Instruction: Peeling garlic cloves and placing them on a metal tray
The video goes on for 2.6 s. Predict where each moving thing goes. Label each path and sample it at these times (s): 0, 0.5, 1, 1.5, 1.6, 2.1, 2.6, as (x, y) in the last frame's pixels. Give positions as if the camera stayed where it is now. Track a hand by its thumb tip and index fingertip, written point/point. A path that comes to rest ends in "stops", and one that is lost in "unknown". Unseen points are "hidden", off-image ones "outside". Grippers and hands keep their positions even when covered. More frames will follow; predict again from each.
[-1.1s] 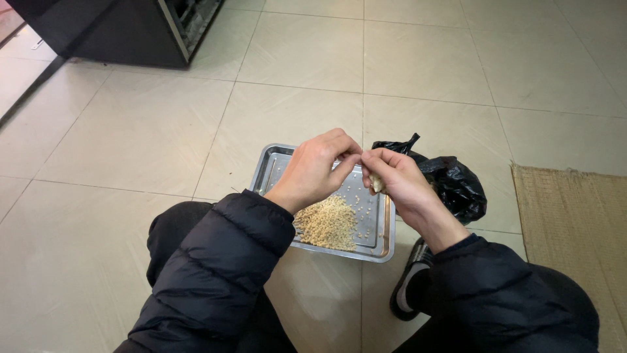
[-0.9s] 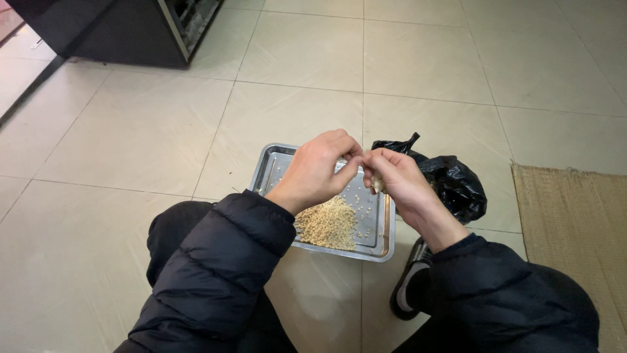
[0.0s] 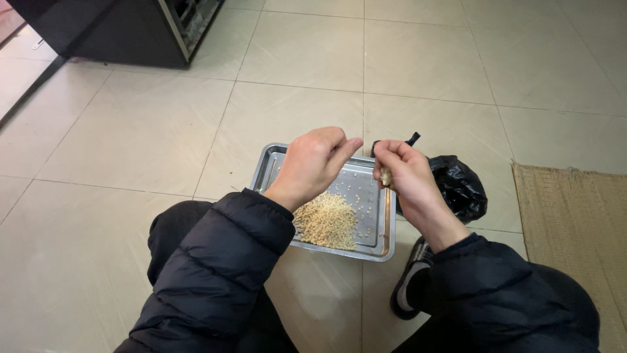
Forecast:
left hand: (357, 142)/(340, 156) (355, 150)/(346, 161) (359, 157)/(366, 145) (359, 158)/(361, 155) (358, 158)/(359, 156) (357, 158)/(354, 158) (353, 147)/(348, 151)
right hand: (376, 147)/(376, 150) (379, 145)/(375, 144) (373, 151)/(370, 150) (365, 152)/(358, 160) (364, 153)/(357, 160) (369, 156)/(364, 165) (406, 129)/(392, 151)

